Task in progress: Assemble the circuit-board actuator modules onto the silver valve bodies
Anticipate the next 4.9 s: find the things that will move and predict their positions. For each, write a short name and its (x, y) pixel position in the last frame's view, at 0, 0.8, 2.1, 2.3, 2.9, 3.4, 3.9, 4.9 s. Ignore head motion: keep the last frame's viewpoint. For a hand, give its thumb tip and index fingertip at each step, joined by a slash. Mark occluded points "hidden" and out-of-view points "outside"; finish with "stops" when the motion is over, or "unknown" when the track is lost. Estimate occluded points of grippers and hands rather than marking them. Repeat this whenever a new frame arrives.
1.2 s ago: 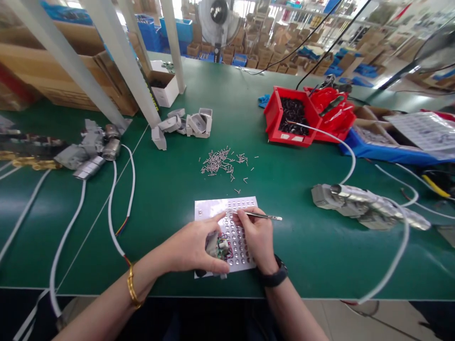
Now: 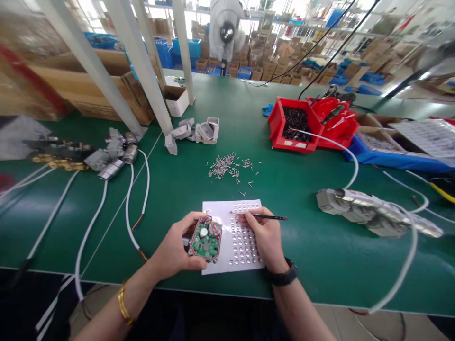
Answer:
circuit-board actuator module with silver valve and white cable: (206, 240) (191, 233) (191, 233) (191, 232) (192, 230) (191, 227) (193, 224) (189, 227)
black metal tweezers: (263, 217) (224, 224) (222, 222) (221, 221) (223, 220) (256, 216) (200, 126) (227, 216)
left hand: (212, 266)/(211, 221) (202, 248)/(188, 221) (202, 247)/(186, 220) (202, 247)/(186, 220) (200, 245)/(180, 216) (193, 243)/(189, 228) (195, 237)/(183, 214) (196, 240)/(181, 213)
right hand: (248, 213)/(251, 214) (214, 223)/(216, 225) (209, 222)/(211, 223) (208, 221)/(211, 223) (209, 219)/(212, 222) (239, 200)/(231, 202) (200, 132)/(201, 135) (213, 244)/(214, 203)

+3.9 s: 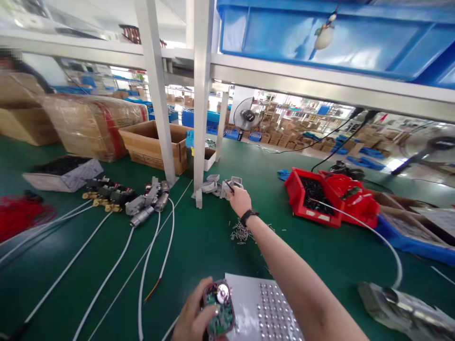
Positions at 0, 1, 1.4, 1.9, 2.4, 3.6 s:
circuit-board actuator module with silver valve and white cable: (219, 307) (219, 313) (217, 325) outside (218, 338) (213, 340)
black metal tweezers: (230, 188) (269, 307) (228, 298) outside (246, 337) hidden
gray plastic actuator cover: hidden (258, 311) (223, 321) (225, 333) (222, 329) (217, 333)
left hand: (220, 329)/(210, 289) (226, 337)/(212, 288) outside/(211, 288) (228, 296)/(223, 311) (225, 295)/(223, 312) (219, 299)/(223, 314)
right hand: (229, 193)/(230, 196) outside/(249, 282) outside/(220, 283) outside/(223, 315) outside/(218, 327) unknown

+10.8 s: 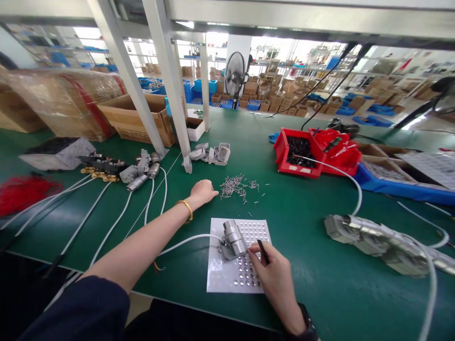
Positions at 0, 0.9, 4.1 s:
circuit-board actuator module with silver valve and white cable: (232, 241) (233, 242) (333, 228)
circuit-board actuator module with silver valve and white cable: (133, 177) (133, 177) (182, 237)
black metal tweezers: (263, 252) hidden (302, 281)
left hand: (218, 192)/(212, 194) (222, 269)/(229, 273) (189, 249)/(174, 217)
right hand: (252, 252)/(249, 254) (242, 257)/(232, 229) (328, 246)/(290, 256)

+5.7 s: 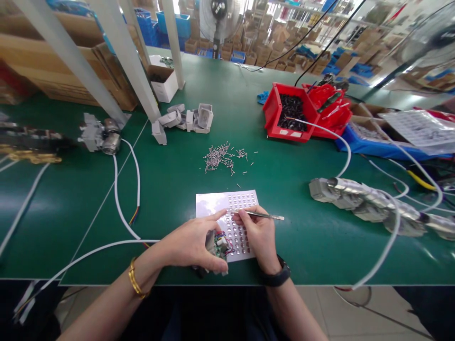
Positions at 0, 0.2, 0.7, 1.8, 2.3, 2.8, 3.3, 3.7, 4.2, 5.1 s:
circuit-board actuator module with silver valve and white cable: (217, 245) (217, 247) (211, 244) (189, 221) (189, 221) (189, 220) (187, 221) (185, 216) (181, 213) (187, 218)
black metal tweezers: (260, 215) (260, 215) (260, 215) (223, 218) (222, 218) (222, 217) (222, 215) (239, 193) (151, 123) (244, 207)
left hand: (227, 272)/(226, 242) (226, 271)/(225, 243) (217, 267)/(220, 227) (200, 239)/(182, 202) (199, 239)/(182, 203) (199, 238)/(182, 202) (196, 238)/(174, 210) (192, 232)/(186, 217) (185, 231)/(182, 210) (193, 231)/(176, 211)
right hand: (240, 209)/(243, 214) (239, 209)/(242, 214) (240, 208)/(244, 212) (208, 216)/(209, 214) (206, 217)/(209, 217) (206, 217)/(208, 216) (208, 215)/(210, 214) (223, 191)/(222, 194) (141, 132)/(149, 132) (262, 227)/(244, 205)

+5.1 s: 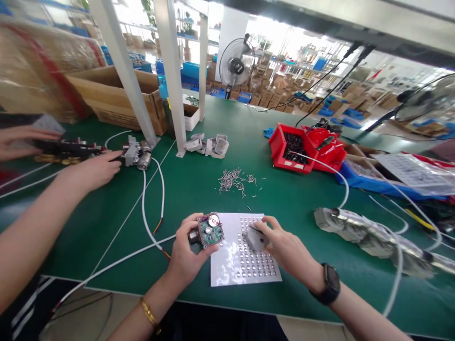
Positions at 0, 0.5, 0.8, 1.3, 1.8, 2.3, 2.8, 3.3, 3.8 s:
circuit-board actuator module with silver valve and white cable: (210, 231) (211, 236) (211, 241) (212, 241) (211, 240) (212, 239) (210, 239) (208, 241) (206, 217)
black metal tweezers: (256, 228) (234, 221) (225, 230) (230, 239) (233, 238) (233, 235) (231, 235) (231, 231) hidden
gray plastic actuator cover: (256, 239) (223, 224) (216, 235) (215, 237) (214, 235) (215, 235) (212, 234) (208, 241) (207, 228)
left hand: (214, 244)/(200, 224) (216, 247)/(208, 226) (216, 248)/(208, 222) (217, 221)/(215, 225) (214, 219)/(213, 225) (211, 219)/(211, 226) (206, 211)/(205, 218) (203, 224)/(203, 218) (214, 233)/(208, 220)
right hand: (273, 249)/(256, 226) (221, 225)/(217, 212) (211, 249)/(220, 212) (212, 247)/(213, 235) (215, 247)/(212, 236) (216, 243)/(213, 233) (212, 243)/(211, 233) (207, 251)/(211, 233) (218, 236)/(209, 230)

